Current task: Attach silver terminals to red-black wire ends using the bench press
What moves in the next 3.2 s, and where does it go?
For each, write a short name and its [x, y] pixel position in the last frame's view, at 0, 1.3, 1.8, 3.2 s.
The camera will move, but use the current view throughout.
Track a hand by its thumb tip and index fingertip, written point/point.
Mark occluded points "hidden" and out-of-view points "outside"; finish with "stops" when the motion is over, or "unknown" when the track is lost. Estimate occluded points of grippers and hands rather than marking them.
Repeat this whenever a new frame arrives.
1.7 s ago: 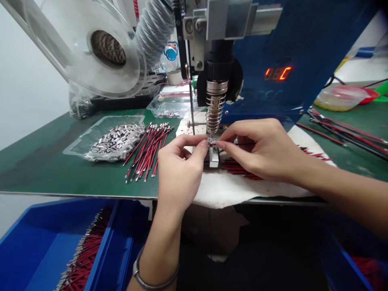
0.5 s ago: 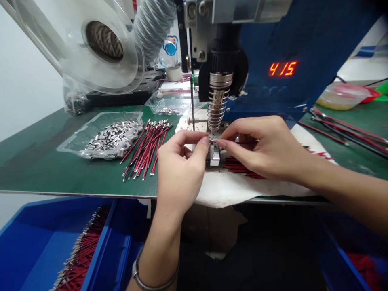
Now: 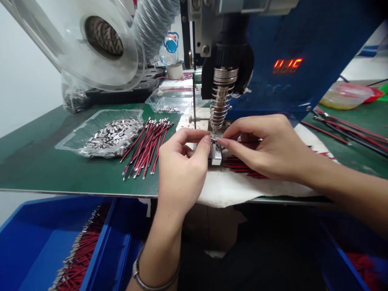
red-black wire: [219, 141] [222, 142] [224, 142] [230, 140]
left hand: [213, 137]/[212, 138] [203, 125]/[200, 134] [201, 125]/[202, 138] [198, 137]/[194, 148]
right hand: [222, 142]/[224, 149] [227, 145]/[224, 149] [227, 144]/[225, 147] [233, 142]/[228, 145]

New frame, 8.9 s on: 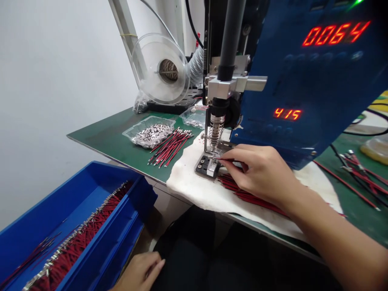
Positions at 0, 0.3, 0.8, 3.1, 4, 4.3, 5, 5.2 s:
left hand: [165, 262]/[157, 277] [195, 284]/[174, 270] [194, 222]/[176, 205] [209, 156]/[195, 145] [208, 157]/[193, 143] stops

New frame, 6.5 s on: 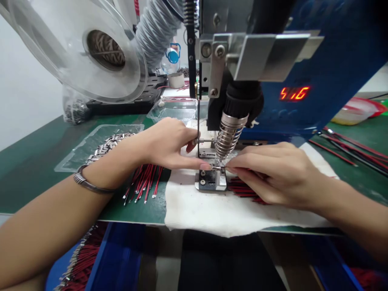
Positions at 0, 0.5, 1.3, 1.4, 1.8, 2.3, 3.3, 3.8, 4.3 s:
red-black wire: [230, 168] [233, 168] [235, 169] [234, 169] [234, 165] [349, 172] hidden hidden hidden
left hand: [211, 169]/[183, 150] [211, 168]/[184, 151] [212, 170]/[182, 152] [212, 169]/[182, 152] [211, 167]/[185, 152] [208, 164]/[183, 151] [210, 160]/[180, 149] [210, 151]/[179, 148] [205, 146]/[179, 144]
right hand: [236, 168]/[233, 175] [235, 168]/[230, 173] [234, 171]/[231, 176] [235, 172]/[232, 177] [234, 170]/[229, 173] [298, 160]/[298, 166] [325, 118]/[339, 111] [326, 121]/[335, 116] [322, 122]/[332, 117]

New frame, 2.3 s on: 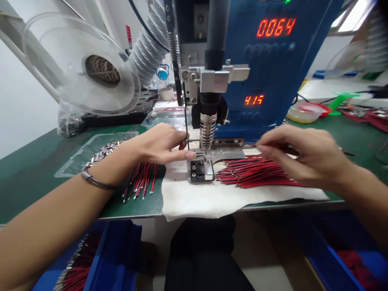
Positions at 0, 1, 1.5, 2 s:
left hand: [196, 157]/[175, 152] [198, 156]/[173, 149] [197, 148]/[172, 147] [194, 145]/[171, 145]
right hand: [261, 146]/[261, 151] [291, 120]/[299, 113] [292, 122]/[298, 118] [289, 123]/[295, 118]

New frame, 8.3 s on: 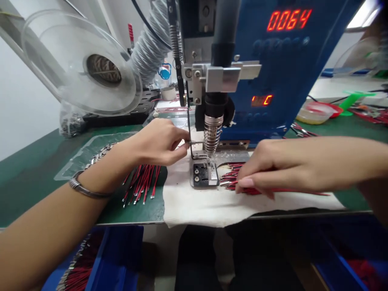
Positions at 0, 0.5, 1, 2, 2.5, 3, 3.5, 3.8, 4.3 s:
red-black wire: [238, 184] [234, 161] [235, 160] [237, 160] stops
left hand: [185, 147]/[173, 152] [186, 147]/[176, 153] [200, 170]/[175, 155] [203, 166]/[178, 154] stops
right hand: [242, 188]/[267, 207] [220, 167]/[226, 169] [222, 164]/[220, 168] [223, 163]/[221, 167] [225, 162]/[225, 170] [221, 166]/[220, 169] stops

